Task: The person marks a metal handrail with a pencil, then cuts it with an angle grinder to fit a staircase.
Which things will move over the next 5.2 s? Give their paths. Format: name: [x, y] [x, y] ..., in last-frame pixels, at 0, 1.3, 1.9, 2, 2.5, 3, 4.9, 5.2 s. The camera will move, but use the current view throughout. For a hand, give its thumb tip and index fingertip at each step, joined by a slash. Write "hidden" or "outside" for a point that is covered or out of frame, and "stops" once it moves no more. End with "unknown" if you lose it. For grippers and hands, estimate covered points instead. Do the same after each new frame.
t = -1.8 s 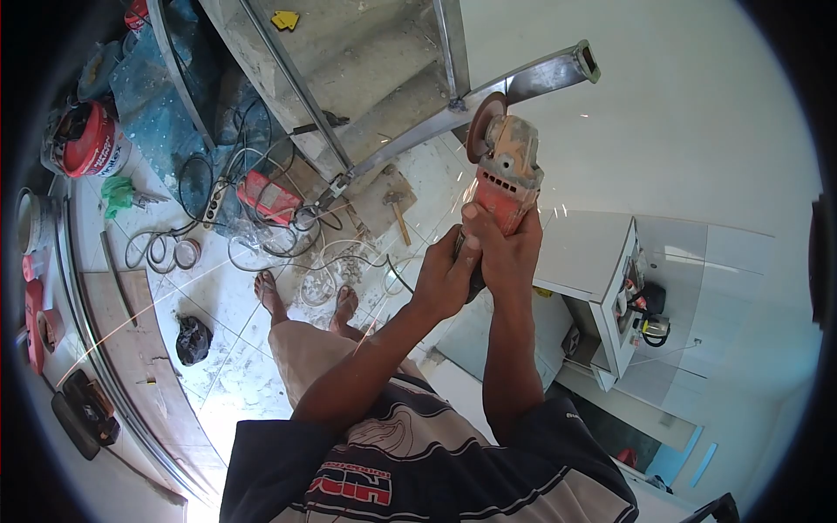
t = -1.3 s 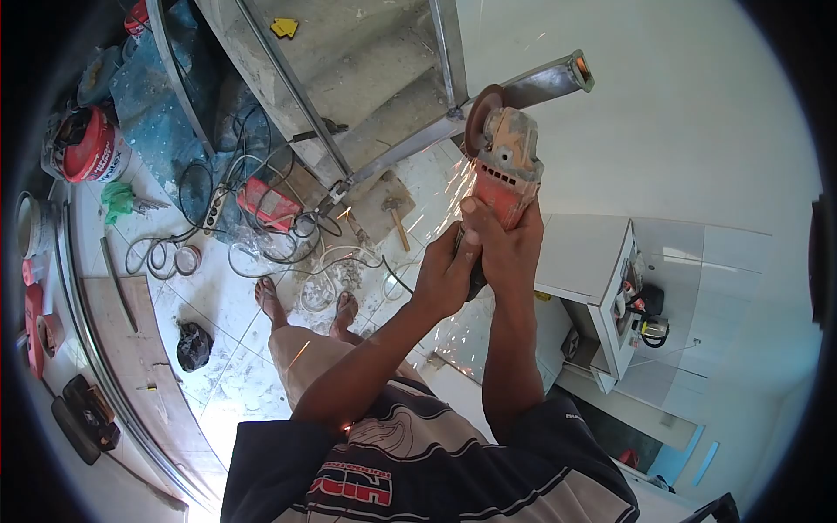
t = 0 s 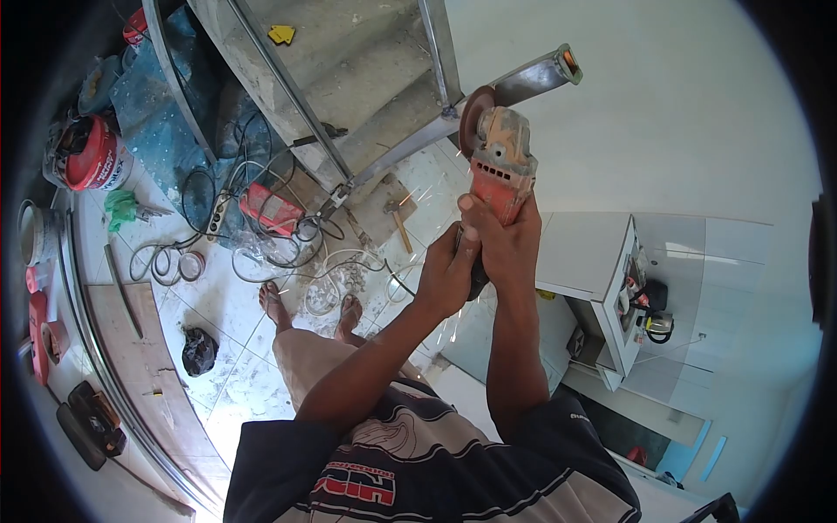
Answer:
red angle grinder: [494, 186] [490, 200] [493, 188] [493, 184] [493, 183] [491, 184] [546, 175] [539, 167]
right hand: [466, 199]/[491, 176] [463, 214]/[488, 192] [464, 202]/[492, 179] [464, 196]/[492, 173] [464, 196]/[490, 173] [462, 198]/[490, 176] [545, 201]/[550, 160] [550, 194]/[551, 150]

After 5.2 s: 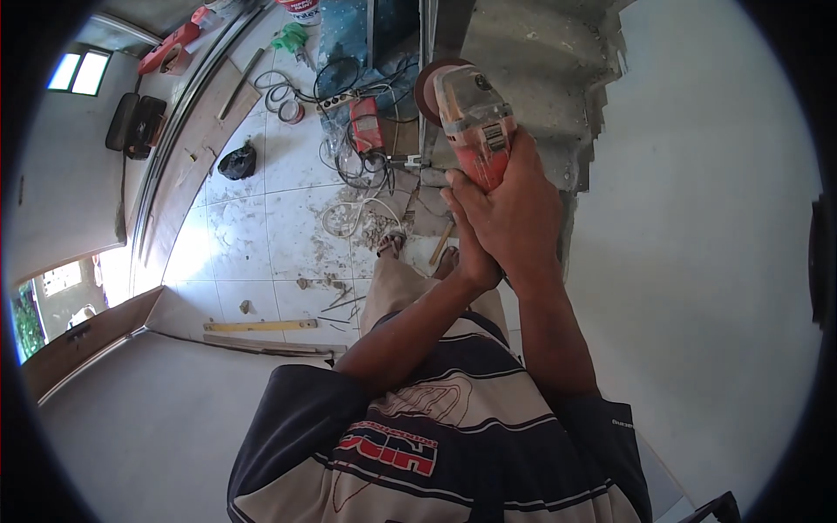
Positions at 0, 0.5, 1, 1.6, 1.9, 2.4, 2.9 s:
left hand: [447, 196]/[511, 178] [446, 192]/[511, 173] [441, 192]/[508, 171] [440, 191]/[508, 171] [444, 189]/[512, 170] [449, 186]/[516, 167] [457, 184]/[523, 165]
right hand: [457, 177]/[507, 139] [450, 172]/[498, 130] [445, 173]/[494, 128] [441, 173]/[491, 127] [442, 171]/[495, 122] [445, 170]/[497, 118] [454, 170]/[506, 116]

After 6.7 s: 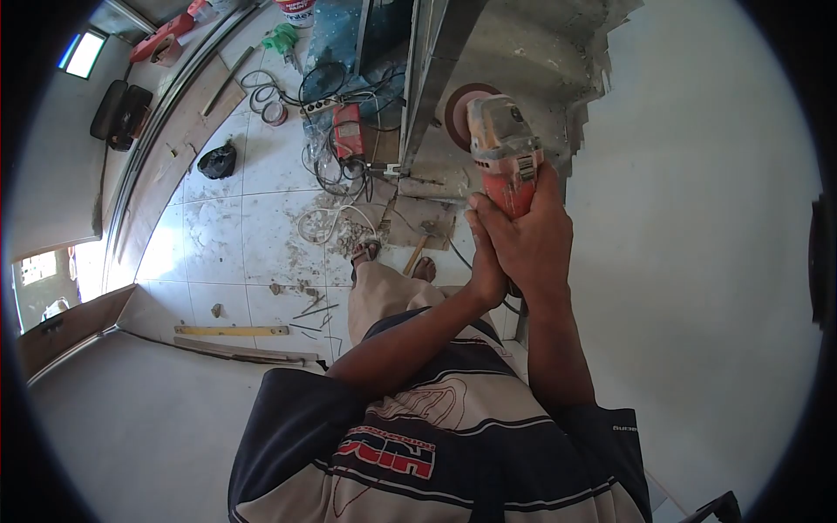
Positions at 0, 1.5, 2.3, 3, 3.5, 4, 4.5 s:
red angle grinder: [505, 178] [430, 227] [420, 191] [582, 178] [553, 87] [522, 28] [522, 18]
left hand: [466, 217]/[519, 200] [411, 254]/[389, 238] [397, 243]/[367, 202] [606, 243]/[560, 222] [603, 136]/[547, 135] [596, 43]/[566, 36] outside
right hand: [478, 199]/[529, 161] [426, 227]/[417, 221] [417, 198]/[400, 183] [599, 188]/[567, 181] [583, 84]/[544, 93] [543, 26]/[525, 44] [548, 10]/[530, 39]

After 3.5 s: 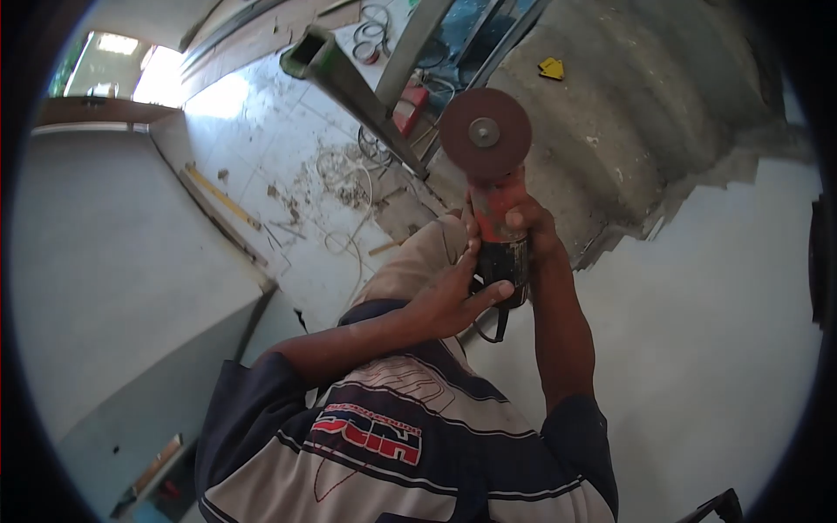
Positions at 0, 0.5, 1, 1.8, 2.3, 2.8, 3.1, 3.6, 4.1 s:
red angle grinder: [496, 200] [484, 114] [478, 101] [477, 93] [478, 99] [472, 97] [466, 99] [464, 93] [463, 101]
left hand: [507, 289]/[471, 242] [460, 186]/[430, 157] [329, 84]/[287, 38] [548, 159]/[527, 164] [357, 82]/[311, 25] [347, 67]/[306, 39] [340, 58]/[301, 45] [340, 43]/[301, 53] [331, 30]/[301, 52]
right hand: [516, 221]/[471, 201] [501, 124]/[475, 135] [506, 104]/[468, 133] [493, 96]/[471, 123] [495, 104]/[469, 128] [485, 105]/[456, 120] [477, 106]/[447, 124] [471, 101]/[449, 119] [471, 109]/[444, 122]

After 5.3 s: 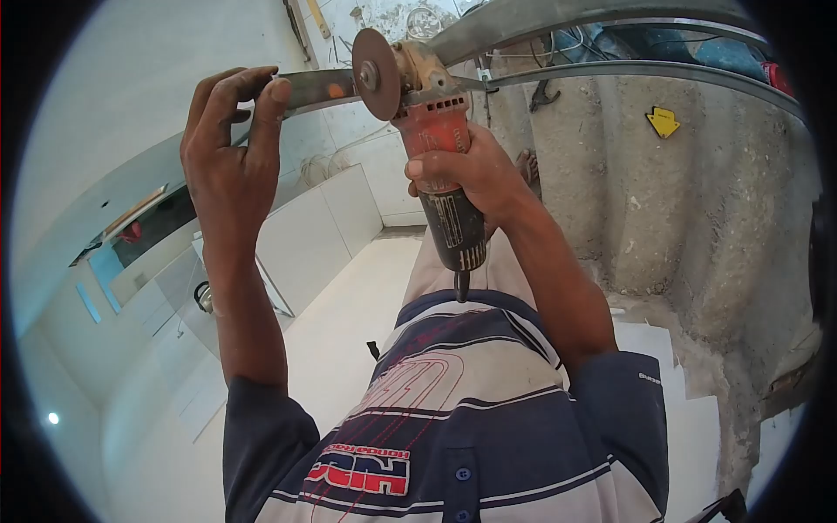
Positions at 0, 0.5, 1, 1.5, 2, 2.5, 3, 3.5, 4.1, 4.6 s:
right hand: [412, 169]/[413, 151] [411, 168]/[412, 148] [406, 165]/[408, 144] [408, 163]/[405, 140] [401, 163]/[404, 138] [399, 166]/[402, 136] [408, 173]/[410, 145] [405, 173]/[406, 148] [405, 172]/[406, 145] [401, 170]/[403, 141]

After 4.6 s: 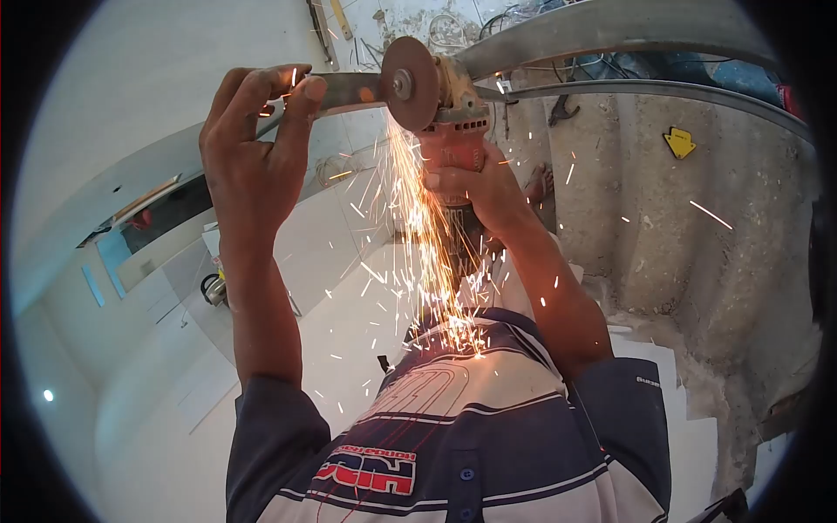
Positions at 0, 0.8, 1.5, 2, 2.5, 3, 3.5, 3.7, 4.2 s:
red angle grinder: [449, 154] [450, 149] [461, 156] [495, 195] [494, 194] [430, 145] [413, 137] stops
left hand: [319, 85]/[305, 72] [320, 83]/[302, 74] [318, 86]/[303, 78] [324, 93]/[307, 75] [334, 99]/[314, 70] [326, 75]/[308, 45] [328, 90]/[303, 59] stops
right hand: [428, 180]/[430, 151] [429, 173]/[430, 152] [441, 181]/[442, 155] [481, 218]/[466, 184] [482, 215]/[480, 170] [417, 160]/[417, 126] [394, 153]/[397, 126] [392, 152]/[395, 125] [385, 153]/[395, 125]

